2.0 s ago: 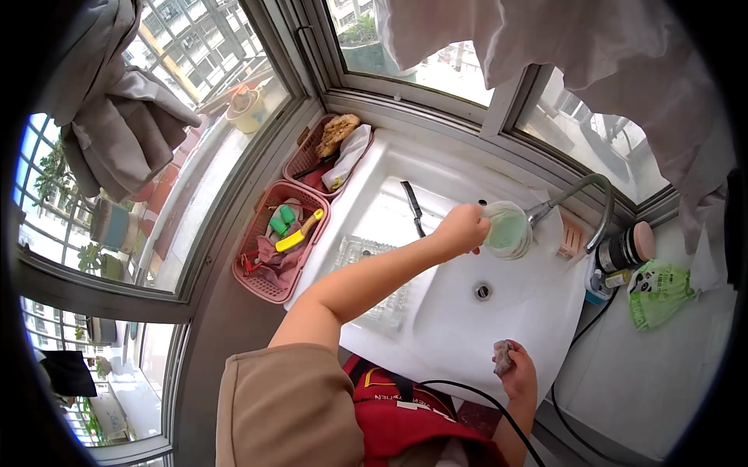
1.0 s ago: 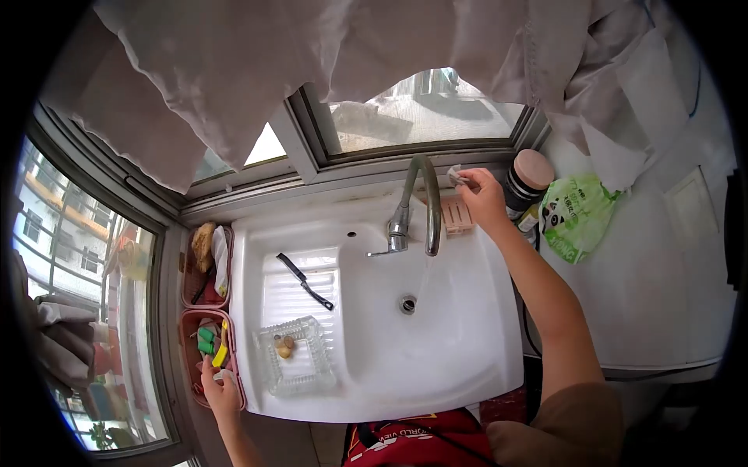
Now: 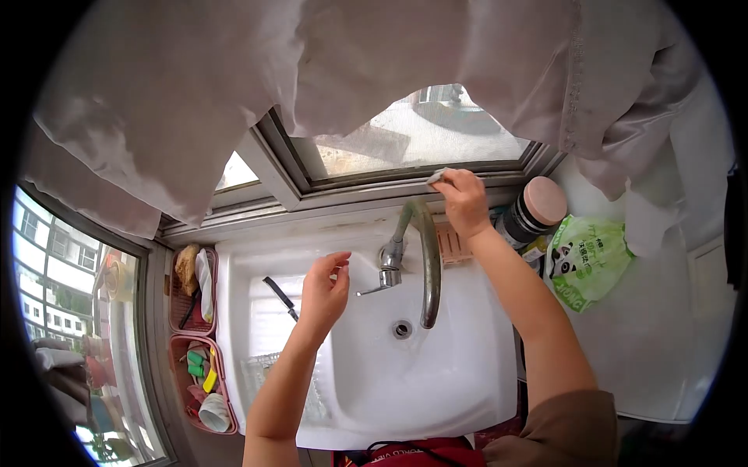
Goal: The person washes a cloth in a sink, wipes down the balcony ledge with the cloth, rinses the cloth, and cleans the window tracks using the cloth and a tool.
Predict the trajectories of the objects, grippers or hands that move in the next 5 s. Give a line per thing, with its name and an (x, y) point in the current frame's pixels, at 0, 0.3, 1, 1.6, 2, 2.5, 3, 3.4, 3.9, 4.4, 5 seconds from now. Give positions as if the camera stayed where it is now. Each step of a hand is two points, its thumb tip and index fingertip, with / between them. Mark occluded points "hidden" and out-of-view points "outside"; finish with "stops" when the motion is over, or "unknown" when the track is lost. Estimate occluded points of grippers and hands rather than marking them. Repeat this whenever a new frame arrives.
small grey cloth: (437, 177) (442, 315) (400, 351) (415, 332) (429, 314) (452, 280) (453, 185) (433, 184) (406, 183) (378, 183) (391, 181)
left hand: (346, 268)/(348, 254) (358, 309)/(354, 299) (340, 291)/(341, 286) (297, 393)/(305, 382) (309, 388)/(315, 375) (320, 381)/(327, 370) (323, 360)/(328, 352) (314, 349)/(320, 340) (296, 356)/(302, 349) (294, 363)/(301, 355) (311, 372)/(317, 364)
right hand: (445, 188)/(436, 183) (444, 308)/(437, 307) (402, 353)/(403, 330) (404, 353)/(400, 331) (406, 348)/(405, 325) (453, 285)/(451, 263) (459, 197)/(460, 182) (500, 178)/(503, 181) (511, 170)/(513, 167) (388, 190)/(387, 187) (401, 190)/(393, 187)

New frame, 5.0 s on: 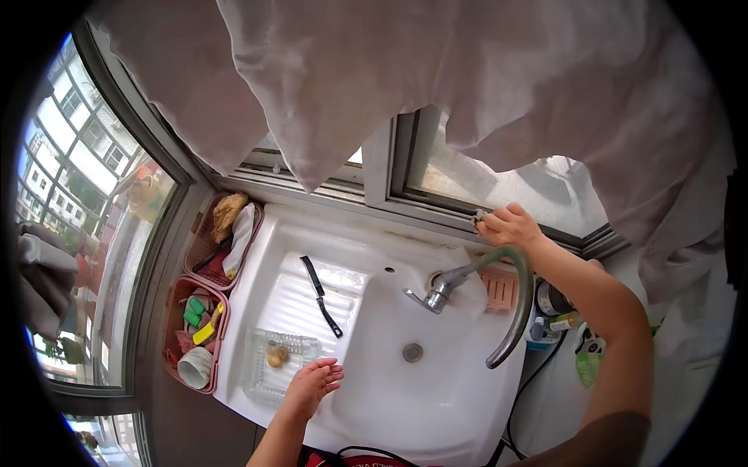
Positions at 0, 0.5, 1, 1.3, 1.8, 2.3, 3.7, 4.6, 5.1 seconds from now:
small grey cloth: (480, 218) (410, 202) (421, 211) (425, 214) (445, 218) (362, 244) (377, 233) (385, 218) (385, 221)
black crevice brush: (320, 297) (320, 297) (320, 297) (320, 297) (320, 297) (320, 297) (485, 228) (467, 235) (501, 237)
left hand: (329, 369)/(336, 363) (318, 375)/(322, 368) (321, 359)/(328, 352) (425, 236)/(425, 215) (434, 232)/(441, 211) (347, 237)/(349, 228) (364, 213)/(363, 215) (376, 201)/(375, 204) (374, 203)/(376, 205)
right hand: (486, 230)/(481, 224) (426, 222)/(415, 207) (432, 224)/(420, 207) (439, 219)/(422, 205) (526, 249)/(520, 233) (365, 350)/(369, 344) (500, 234)/(506, 242) (486, 242)/(496, 253) (512, 242)/(518, 251)

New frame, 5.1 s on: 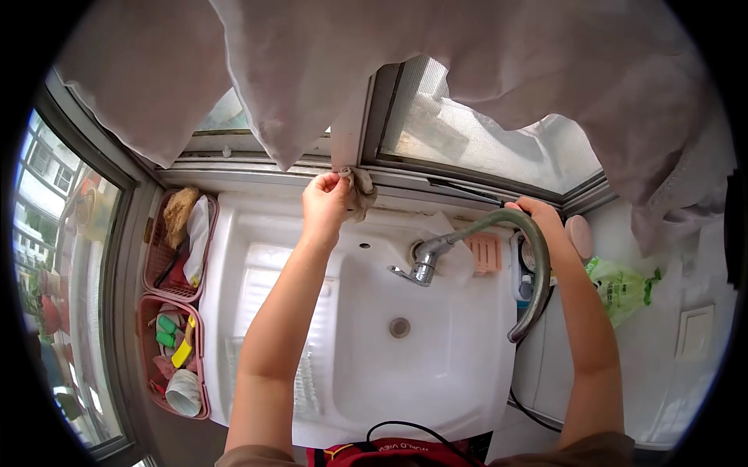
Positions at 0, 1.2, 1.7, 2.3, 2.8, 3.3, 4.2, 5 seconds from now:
small grey cloth: (359, 193) (353, 220) (354, 227) (361, 230) (361, 232) (364, 233) (272, 352) (285, 365)
black crevice brush: (491, 198) (447, 181) (447, 178) (509, 197) (584, 223) (484, 364) (397, 373) (402, 381)
left hand: (345, 174)/(346, 175) (339, 202)/(341, 205) (341, 204)/(342, 208) (348, 211)/(349, 212) (354, 209)/(354, 211) (356, 213)/(354, 214) (251, 346)/(269, 335) (269, 353)/(280, 347)
right hand: (502, 202)/(507, 211) (478, 186)/(491, 198) (471, 183)/(491, 196) (522, 196)/(537, 209) (586, 222)/(598, 230) (474, 367)/(477, 378) (396, 372)/(394, 373) (416, 370)/(417, 360)

